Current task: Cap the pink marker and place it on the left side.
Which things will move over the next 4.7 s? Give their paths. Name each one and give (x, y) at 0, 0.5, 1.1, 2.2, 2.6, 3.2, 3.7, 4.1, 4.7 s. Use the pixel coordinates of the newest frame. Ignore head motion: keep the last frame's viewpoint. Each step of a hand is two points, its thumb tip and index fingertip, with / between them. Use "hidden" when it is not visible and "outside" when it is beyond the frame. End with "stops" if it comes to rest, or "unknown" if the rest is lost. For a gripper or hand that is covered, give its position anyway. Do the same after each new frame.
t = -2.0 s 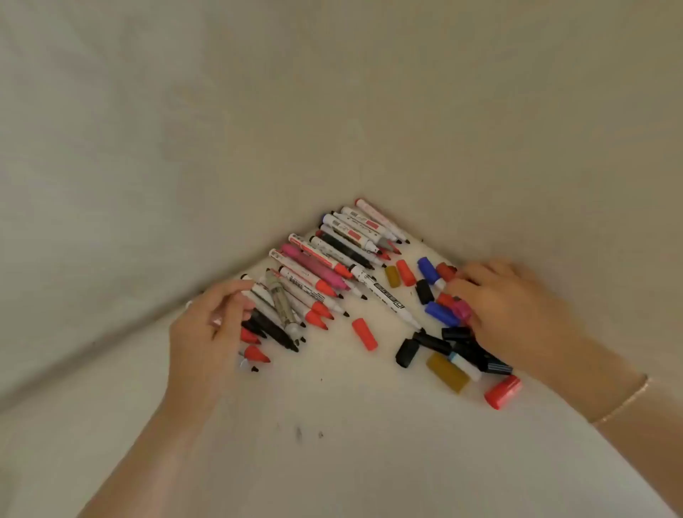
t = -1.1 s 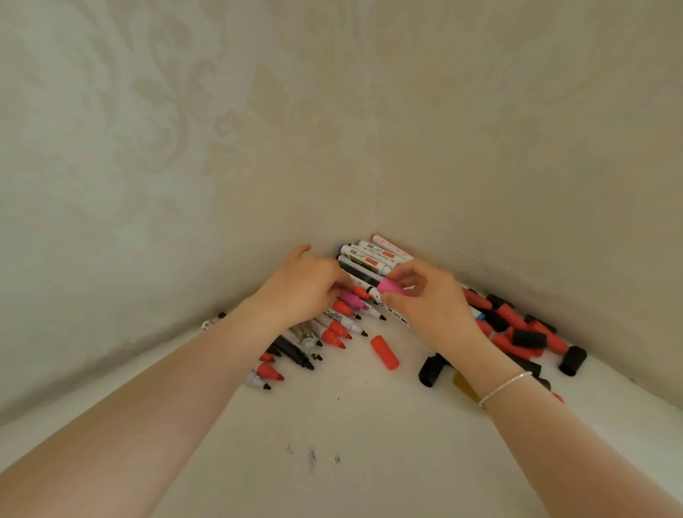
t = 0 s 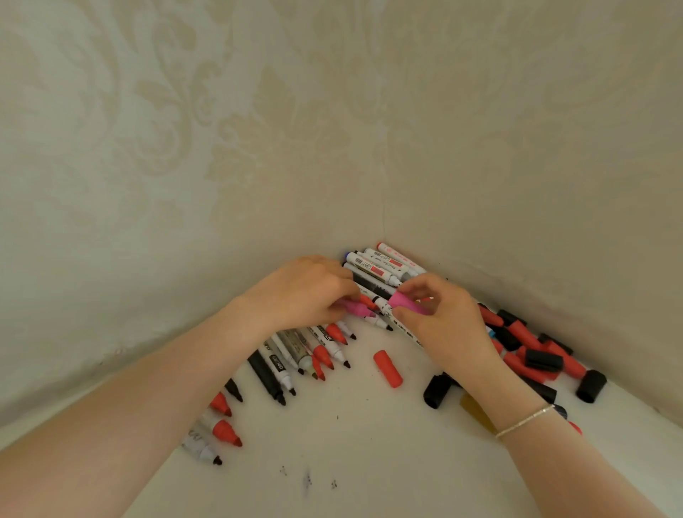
pink marker: (351, 307) (332, 267) (345, 276) (345, 293) (350, 292) (349, 272) (364, 280) (346, 273) (334, 278)
pink cap: (406, 302) (406, 281) (407, 267) (394, 285) (397, 281) (369, 266) (380, 276) (377, 258) (355, 228)
left hand: (348, 307)/(357, 298) (343, 274)/(346, 255) (353, 284)/(360, 258) (371, 300)/(373, 283) (377, 296)/(381, 292) (363, 268)/(359, 282) (383, 280)/(360, 288) (369, 271)/(374, 280) (345, 243)/(364, 279)
right hand: (393, 301)/(394, 290) (398, 279)/(392, 266) (401, 273)/(411, 252) (379, 292)/(375, 276) (380, 288)/(373, 276) (373, 219)/(374, 257) (382, 245)/(388, 271) (364, 217)/(373, 254) (341, 190)/(356, 209)

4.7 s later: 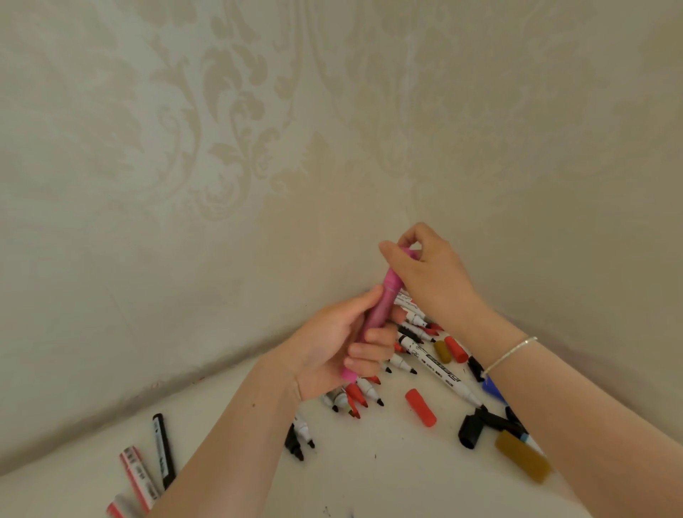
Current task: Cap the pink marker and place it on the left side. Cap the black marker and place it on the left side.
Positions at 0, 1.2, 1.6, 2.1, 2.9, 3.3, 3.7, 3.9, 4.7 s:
pink marker: (376, 317) (403, 318) (343, 341) (231, 409) (226, 440) stops
pink cap: (397, 272) (440, 268) (395, 364) (332, 408) (232, 480) stops
black marker: (291, 441) (291, 441) (291, 441) (291, 441) (291, 441) (270, 418) (295, 361) (355, 316) (492, 317)
left hand: (391, 286)/(409, 320) (398, 344)/(409, 351) (322, 355)/(340, 338) (184, 378)/(195, 368) (232, 388)/(253, 382) (218, 403)/(258, 383) (256, 361)/(268, 329) (308, 360)/(321, 359) (487, 422)/(477, 397)
right hand: (381, 238)/(393, 255) (407, 268)/(421, 268) (365, 348)/(349, 336) (232, 399)/(243, 396) (282, 386)/(281, 378) (278, 405)/(282, 405) (291, 360)/(304, 365) (351, 317)/(352, 319) (470, 311)/(478, 318)

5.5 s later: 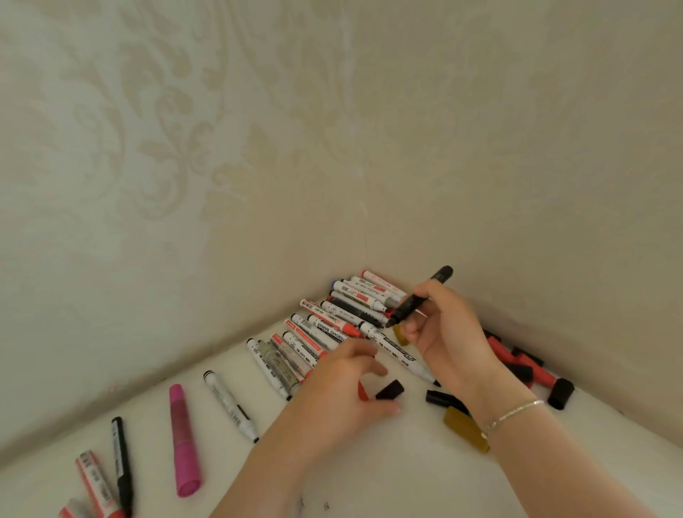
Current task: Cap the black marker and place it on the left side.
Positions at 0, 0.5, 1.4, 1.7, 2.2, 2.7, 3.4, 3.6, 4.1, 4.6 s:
black marker: (419, 296) (427, 289) (425, 289) (415, 293) (408, 299) (381, 326) (343, 350) (358, 338) (468, 287) (456, 287)
short black cap: (390, 391) (357, 321) (344, 313) (334, 312) (343, 318) (342, 332) (301, 336) (312, 332) (402, 377) hidden
red cap: (362, 391) (333, 412) (293, 462) (284, 487) hidden hidden hidden hidden hidden hidden
left hand: (402, 402)/(393, 369) (360, 338)/(351, 329) (350, 324)/(353, 303) (342, 316)/(344, 314) (345, 318)/(354, 315) (340, 322)/(351, 327) (314, 308)/(323, 337) (304, 315)/(322, 326) (418, 365)/(424, 352) (441, 329)/(418, 342)
right hand: (407, 286)/(412, 292) (416, 285)/(430, 289) (416, 289)/(429, 283) (406, 295)/(418, 284) (396, 303)/(407, 292) (371, 329)/(357, 322) (327, 353)/(313, 338) (348, 341)/(337, 339) (466, 293)/(454, 275) (457, 296)/(440, 275)

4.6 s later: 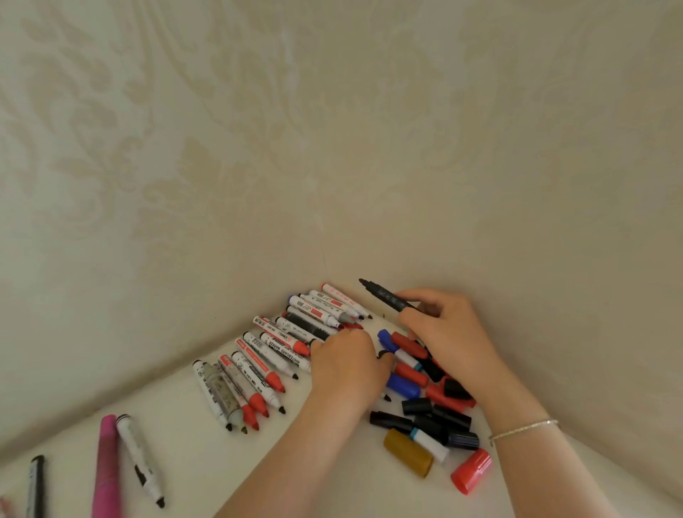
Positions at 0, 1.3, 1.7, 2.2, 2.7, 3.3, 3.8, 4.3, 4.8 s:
black marker: (399, 303) (390, 309) (386, 308) (412, 297) (413, 291) (399, 294) (451, 322) (483, 352) (488, 364)
black cap: (384, 356) (346, 294) (335, 293) (336, 321) (370, 373) (367, 408) stops
left hand: (391, 344)/(369, 359) (354, 303)/(363, 288) (362, 291)/(364, 296) (346, 329)/(361, 328) (369, 373)/(392, 363) (392, 396)/(406, 385) (421, 406)/(428, 396) (430, 410)/(435, 398) (415, 394)/(427, 392)
right hand: (401, 313)/(384, 291) (378, 312)/(368, 294) (370, 313)/(360, 289) (410, 299)/(394, 278) (422, 297)/(403, 272) (405, 303)/(382, 281) (454, 335)/(427, 307) (482, 360)/(458, 333) (489, 377)/(462, 352)

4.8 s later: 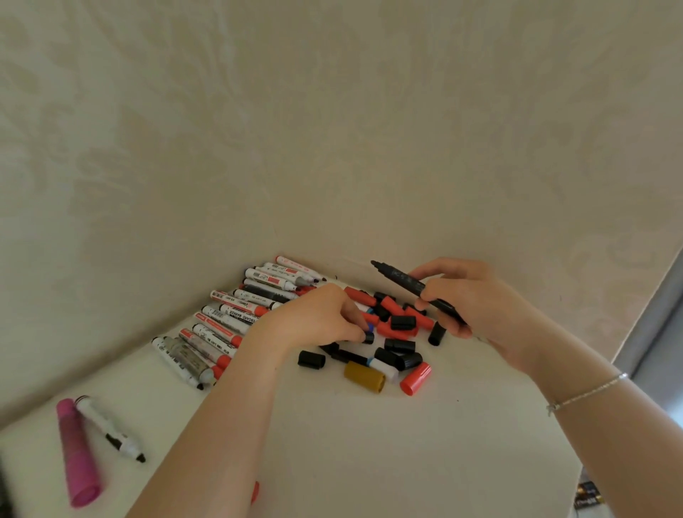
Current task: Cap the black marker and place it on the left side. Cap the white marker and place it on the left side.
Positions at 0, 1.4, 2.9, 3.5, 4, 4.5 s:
black marker: (420, 289) (423, 302) (407, 289) (381, 300) (253, 314) (82, 459)
black cap: (367, 336) (359, 286) (379, 286) (353, 288) (226, 277) hidden
left hand: (367, 329)/(377, 327) (366, 287)/(372, 278) (399, 279)/(384, 288) (366, 272)/(374, 293) (230, 272)/(234, 268) (71, 409)/(67, 417)
right hand: (422, 300)/(400, 284) (422, 301)/(414, 300) (399, 288)/(395, 287) (379, 302)/(376, 298) (241, 299)/(237, 306) (138, 418)/(136, 398)

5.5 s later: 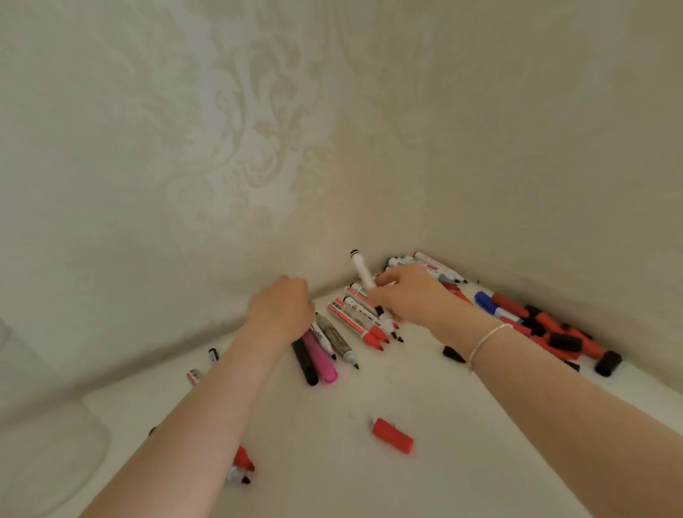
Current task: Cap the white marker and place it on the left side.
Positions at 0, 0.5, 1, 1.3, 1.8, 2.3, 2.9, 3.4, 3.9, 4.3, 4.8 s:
pink marker: (317, 354) (307, 338) stops
black marker: (304, 360) (298, 345) stops
short black cap: (454, 354) (456, 349) (421, 278) (417, 278) (386, 288) (424, 325) hidden hidden (447, 343) stops
black cap: (472, 343) (472, 343) (472, 343) (472, 343) (472, 343) (472, 343) (465, 342) (463, 343) stops
white marker with black end: (367, 280) (470, 258) (469, 240) (454, 234) (438, 260) (505, 243) (548, 258) (570, 258) (568, 267) (556, 268) (557, 267)
white marker with black label: (322, 339) (312, 327) stops
left hand: (307, 297)/(303, 295) (467, 353)/(467, 345) (432, 288)/(420, 274) (426, 287)/(417, 273) (395, 270)/(399, 281) (431, 312)/(434, 312) (484, 344)/(485, 331) (530, 345)/(540, 336) (565, 362)/(570, 353) (584, 369)/(572, 352) (582, 355)/(572, 345)
right hand: (366, 294)/(369, 297) (463, 262)/(467, 264) (455, 242)/(460, 233) (432, 245)/(441, 235) (420, 251)/(415, 257) (499, 226)/(502, 237) (549, 240)/(556, 253) (573, 241)/(578, 249) (574, 251)/(591, 267) (561, 252)/(568, 264) (557, 244)/(569, 256)

